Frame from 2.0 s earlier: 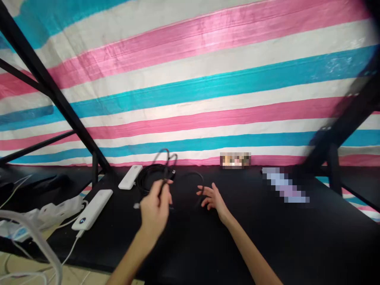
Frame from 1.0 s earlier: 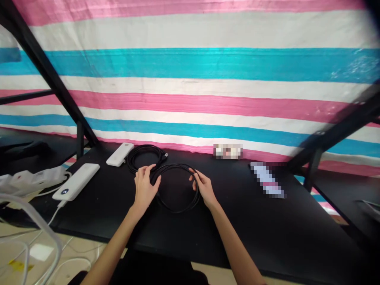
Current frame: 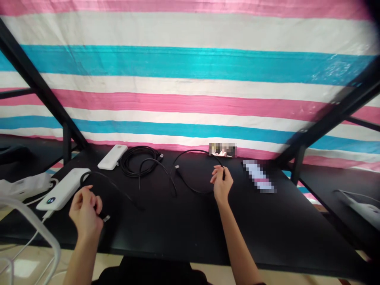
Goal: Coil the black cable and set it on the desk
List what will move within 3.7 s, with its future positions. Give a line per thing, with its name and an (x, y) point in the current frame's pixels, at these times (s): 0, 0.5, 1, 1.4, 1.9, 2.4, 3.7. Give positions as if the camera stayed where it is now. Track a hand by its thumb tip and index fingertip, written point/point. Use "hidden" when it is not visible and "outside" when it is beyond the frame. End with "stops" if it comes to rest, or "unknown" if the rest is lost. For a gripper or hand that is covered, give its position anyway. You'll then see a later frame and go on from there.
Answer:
black cable with silver plugs: (163, 176) (185, 224) (162, 225) (192, 211) (189, 210) (196, 206) (175, 196)
left hand: (93, 185)/(96, 189) (133, 212)/(136, 205) (131, 186)/(131, 196) (136, 191)/(142, 186) (114, 215)/(115, 217) (141, 206)/(141, 206) (150, 191)/(154, 198)
right hand: (220, 166)/(214, 168) (259, 203)/(247, 188) (200, 221)/(191, 226) (307, 226)/(292, 232) unknown

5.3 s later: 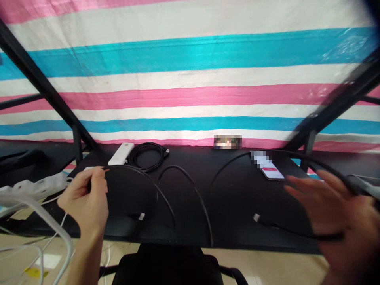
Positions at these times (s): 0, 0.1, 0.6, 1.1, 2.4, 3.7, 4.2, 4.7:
black cable with silver plugs: (196, 192) (200, 188) (199, 183) (194, 202) (209, 185) (191, 202) (187, 200) (195, 199)
left hand: (100, 170)/(106, 167) (114, 164)/(121, 167) (159, 174)/(157, 169) (179, 180)/(179, 181) (185, 187)/(186, 200) (171, 182)/(170, 205) (162, 179)/(176, 195) (172, 164)/(181, 174)
right hand: (333, 188)/(300, 170) (299, 181)/(272, 160) (225, 187)/(218, 168) (204, 194)/(204, 186) (233, 190)/(224, 176) (196, 186)/(199, 166) (200, 176)/(197, 175) (217, 170)/(216, 183)

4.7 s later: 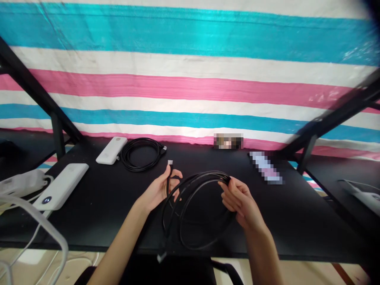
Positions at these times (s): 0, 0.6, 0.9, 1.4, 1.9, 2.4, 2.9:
black cable with silver plugs: (199, 210) (195, 199) (185, 181) (184, 175) (189, 171) (186, 156) (187, 153)
left hand: (172, 166)/(181, 178) (184, 181)/(178, 191) (167, 170)/(155, 186) (172, 171)/(165, 189) (180, 174)/(176, 185) (183, 164)/(180, 171) (189, 168)/(186, 166)
right hand: (227, 178)/(223, 191) (208, 177)/(204, 180) (197, 180)/(194, 181) (183, 183)/(176, 185) (190, 181)/(191, 190) (197, 159)/(197, 165) (197, 155)/(197, 156)

